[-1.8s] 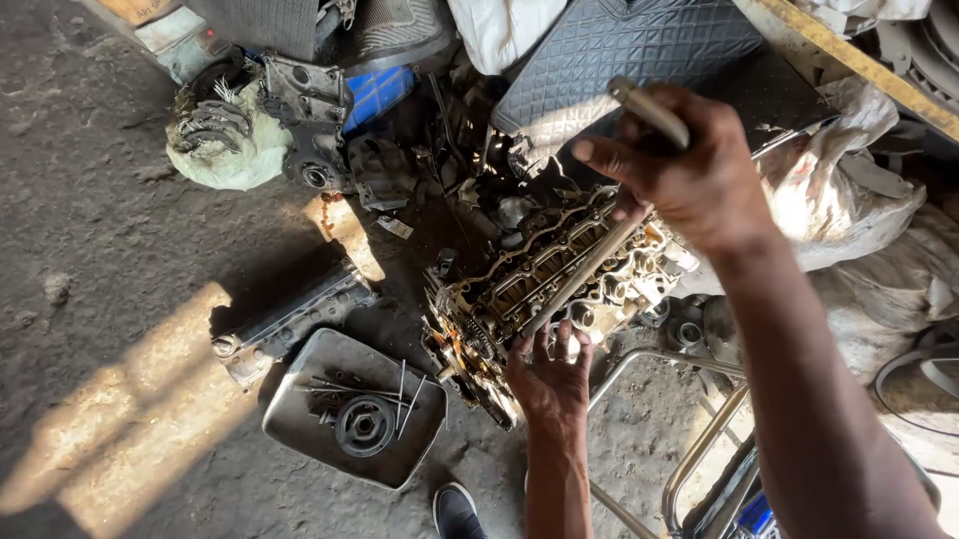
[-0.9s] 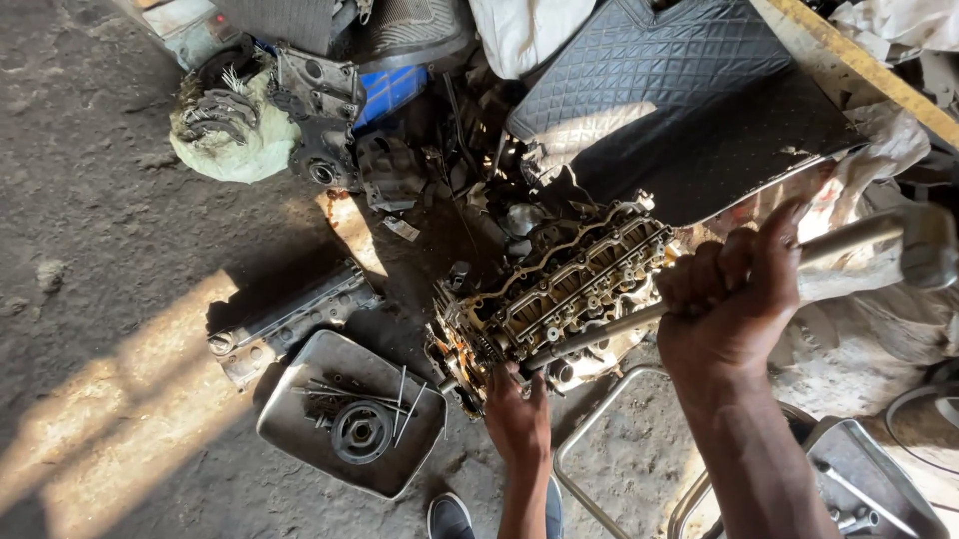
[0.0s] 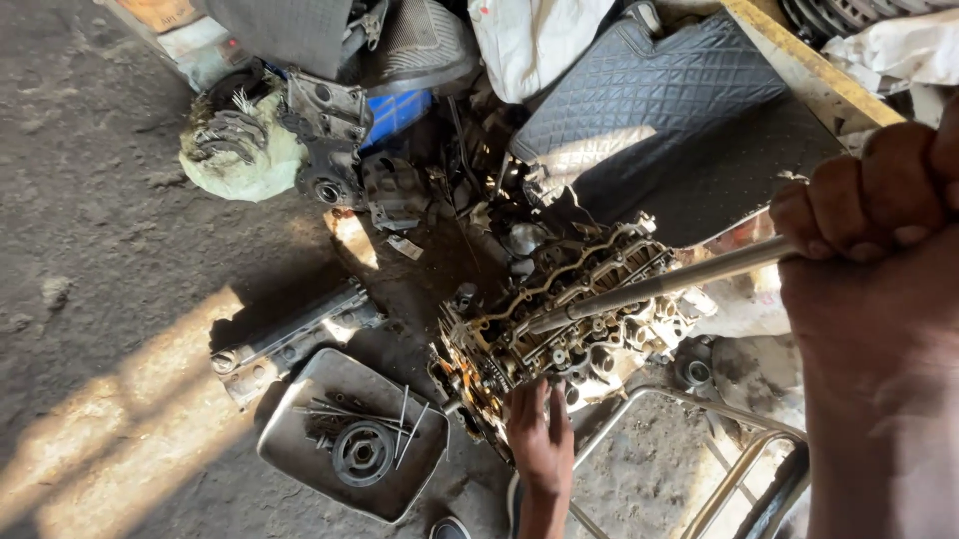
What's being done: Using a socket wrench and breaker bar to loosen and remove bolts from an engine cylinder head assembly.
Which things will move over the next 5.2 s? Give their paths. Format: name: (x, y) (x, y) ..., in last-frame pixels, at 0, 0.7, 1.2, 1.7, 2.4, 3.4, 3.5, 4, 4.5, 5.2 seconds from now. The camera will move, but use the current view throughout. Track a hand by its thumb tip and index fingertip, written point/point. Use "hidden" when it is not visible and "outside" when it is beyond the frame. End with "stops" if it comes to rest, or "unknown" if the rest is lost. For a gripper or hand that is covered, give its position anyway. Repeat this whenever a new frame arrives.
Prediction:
L-shaped steel breaker bar with socket: (749, 259) (729, 173) (604, 237) (563, 220) (548, 195) (580, 240) (609, 247) (627, 212) (749, 120) (649, 214)
left hand: (558, 387)/(549, 377) (614, 383)/(616, 378) (484, 298)/(486, 287) (541, 273)/(534, 269) (549, 246)/(525, 243) (486, 357)/(480, 333) (484, 355)/(478, 330) (488, 354)/(481, 334) (511, 321)/(513, 316) (488, 222)/(491, 254)
right hand: (949, 139)/(943, 213) (886, 22)/(801, 158) (604, 183)/(606, 243) (583, 149)/(592, 132) (596, 117)/(596, 99) (552, 202)/(543, 255) (588, 211)/(575, 266) (594, 173)/(591, 236) (772, 26)/(737, 130) (617, 183)/(607, 236)

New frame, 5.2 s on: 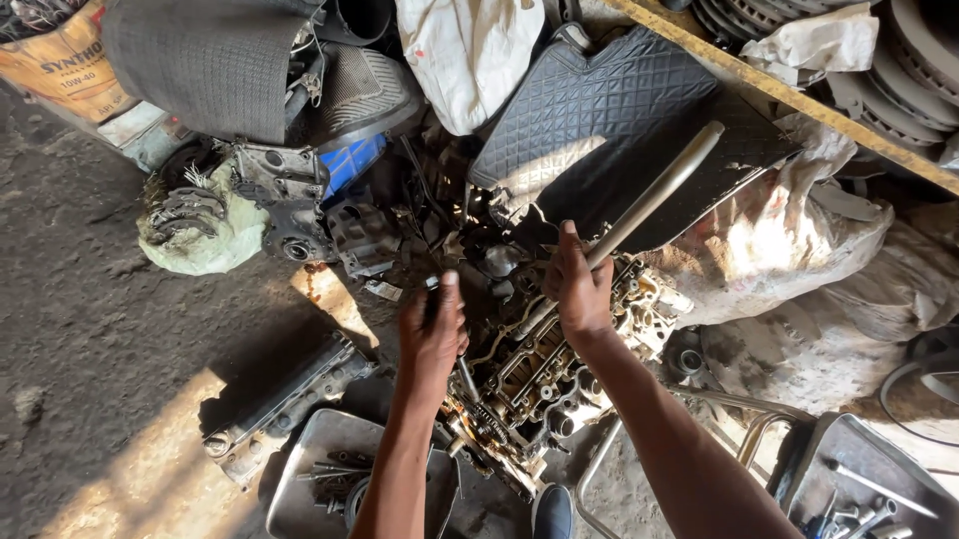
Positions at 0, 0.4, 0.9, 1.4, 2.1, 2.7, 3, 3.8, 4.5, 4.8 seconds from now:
L-shaped steel breaker bar with socket: (602, 250) (563, 218) (574, 260) (588, 255) (598, 257) (607, 233) (608, 205) (601, 240) (571, 221) (591, 230)
left hand: (449, 284)/(459, 311) (547, 298)/(532, 308) (558, 298)/(536, 307) (549, 316)/(523, 314) (472, 371)/(467, 394) (520, 381)/(487, 371) (516, 383)/(488, 368) (586, 269)/(573, 261) (566, 266)/(548, 260) (570, 284)/(556, 279)
right hand: (566, 224)/(567, 277) (543, 200)/(532, 225) (550, 220)/(579, 223) (635, 172)/(598, 198) (527, 274)/(543, 290) (542, 255)/(547, 285) (540, 249)/(551, 276) (596, 263)/(556, 253) (705, 179)/(624, 195) (516, 154)/(538, 155)

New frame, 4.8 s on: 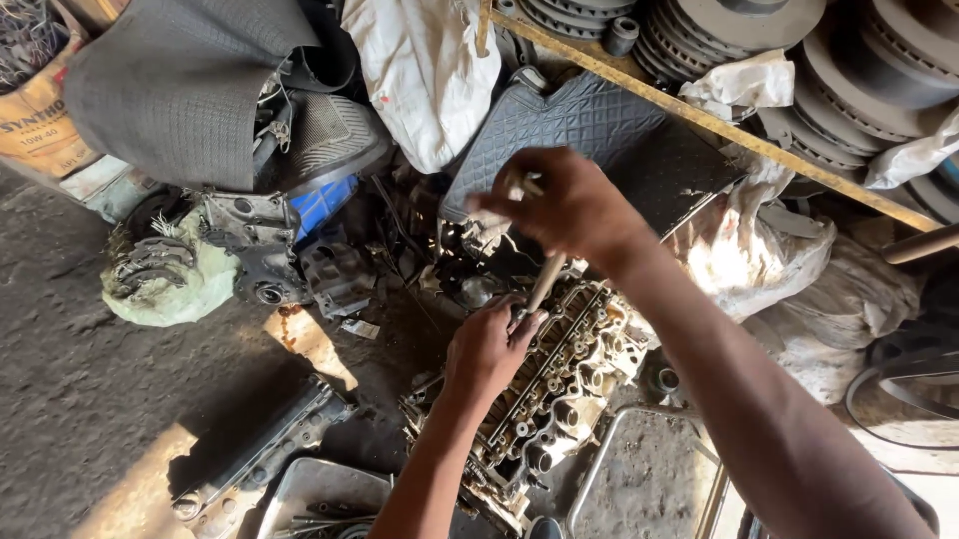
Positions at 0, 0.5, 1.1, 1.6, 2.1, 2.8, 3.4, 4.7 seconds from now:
L-shaped steel breaker bar with socket: (553, 266) (541, 276) (530, 272) (535, 287) (552, 289) (556, 270) (548, 299) (531, 272)
bunch of long dark head bolts: hidden hidden (421, 427) (417, 448) (417, 461) (417, 478) (394, 460) (392, 446)
left hand: (539, 318)/(526, 313) (529, 326)/(513, 323) (518, 342)/(489, 356) (509, 357)/(481, 372) (471, 404)/(476, 411) (497, 412)/(460, 385) (491, 425)/(474, 420) (503, 432)/(474, 425)
right hand: (473, 202)/(496, 200) (470, 207)/(498, 217) (581, 225)/(556, 216) (637, 207)/(576, 213) (496, 311)/(477, 327) (499, 310)/(505, 316) (491, 326)/(498, 328) (601, 143)/(559, 181)

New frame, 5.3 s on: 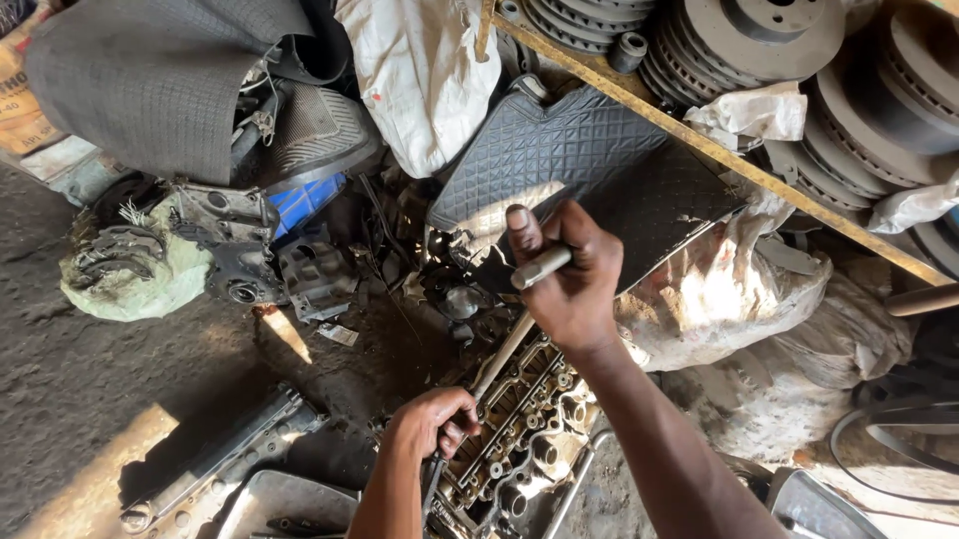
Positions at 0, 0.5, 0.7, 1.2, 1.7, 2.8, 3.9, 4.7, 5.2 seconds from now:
L-shaped steel breaker bar with socket: (521, 329) (521, 311) (527, 311) (533, 311) (513, 340) (584, 289) (733, 364) (626, 421) (589, 420)
bunch of long dark head bolts: (433, 479) (479, 474) (478, 475) (445, 463) (436, 469) (459, 464) (458, 457) (431, 488) (465, 506)
left hand: (470, 422)/(472, 419) (470, 374)/(482, 391) (473, 379)/(484, 398) (465, 381)/(473, 409) (472, 370)/(471, 403) (475, 378)/(480, 395) (504, 421)/(483, 419) (440, 451)/(449, 444) (502, 476)/(485, 497)
right hand: (517, 240)/(544, 263) (486, 299)/(494, 335) (486, 301)/(498, 330) (499, 287)/(508, 330) (477, 313)/(499, 365) (514, 294)/(533, 343) (641, 368)/(656, 414) (577, 404)/(583, 443) (664, 416)/(666, 381)

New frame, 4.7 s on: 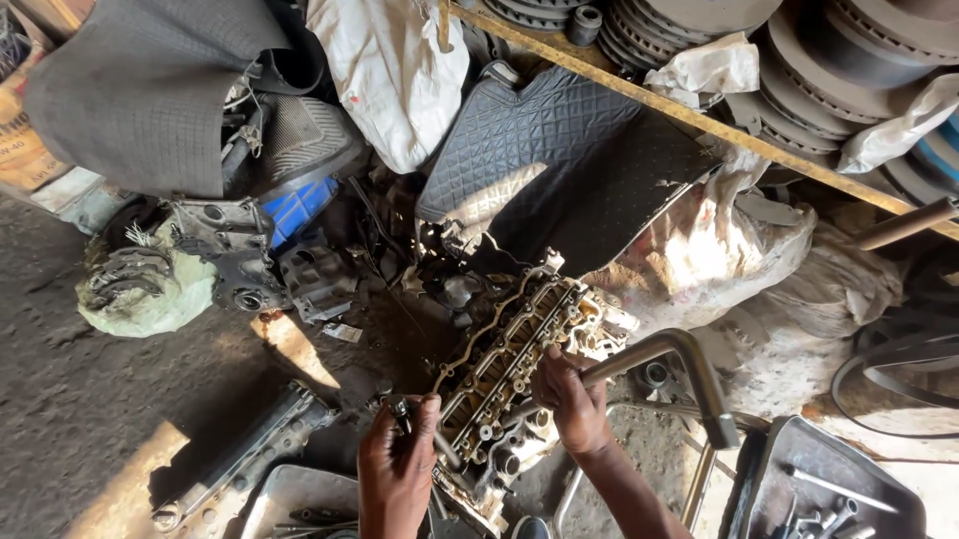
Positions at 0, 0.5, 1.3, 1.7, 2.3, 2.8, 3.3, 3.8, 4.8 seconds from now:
L-shaped steel breaker bar with socket: (602, 371) (552, 362) (601, 351) (588, 344) (584, 363) (620, 326) (560, 270) (516, 259) (621, 337)
bunch of long dark head bolts: (424, 449) (455, 460) (543, 383) (536, 378) (520, 400) (516, 391) (500, 401) (486, 416) (538, 421)
left hand: (429, 413)/(439, 409) (487, 430)/(473, 452) (578, 395)/(564, 390) (564, 389)/(546, 390) (553, 414)/(524, 416) (555, 400)/(526, 405) (540, 406)/(527, 407) (525, 408)/(512, 400) (578, 431)/(563, 405)
right hand: (555, 360)/(564, 396) (593, 334)/(597, 306) (670, 241)/(604, 270) (723, 311)/(636, 310) (590, 330)/(589, 337) (660, 259)/(656, 315) (633, 324)/(580, 322) (520, 446)/(516, 458) (644, 257)/(604, 253)

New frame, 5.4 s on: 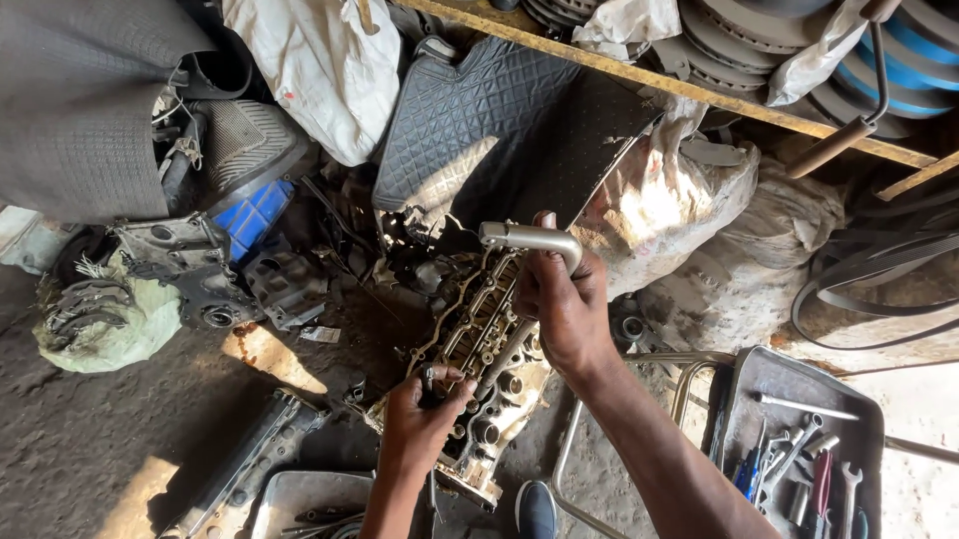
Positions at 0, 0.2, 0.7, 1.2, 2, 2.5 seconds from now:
L-shaped steel breaker bar with socket: (532, 317) (510, 333) (507, 321) (544, 311) (545, 290) (536, 270)
bunch of long dark head bolts: (436, 392) (462, 468) (542, 496) (530, 489) (556, 441) (553, 404)
left hand: (468, 389)/(466, 391) (476, 410)/(473, 405) (522, 435)/(503, 414) (515, 441)/(487, 423) (500, 403)/(487, 397) (520, 414)/(486, 394)
right hand: (533, 252)/(535, 285) (510, 265)/(482, 269) (488, 231)/(503, 246) (538, 348)/(488, 320) (488, 315)/(481, 332) (475, 317)/(499, 353)

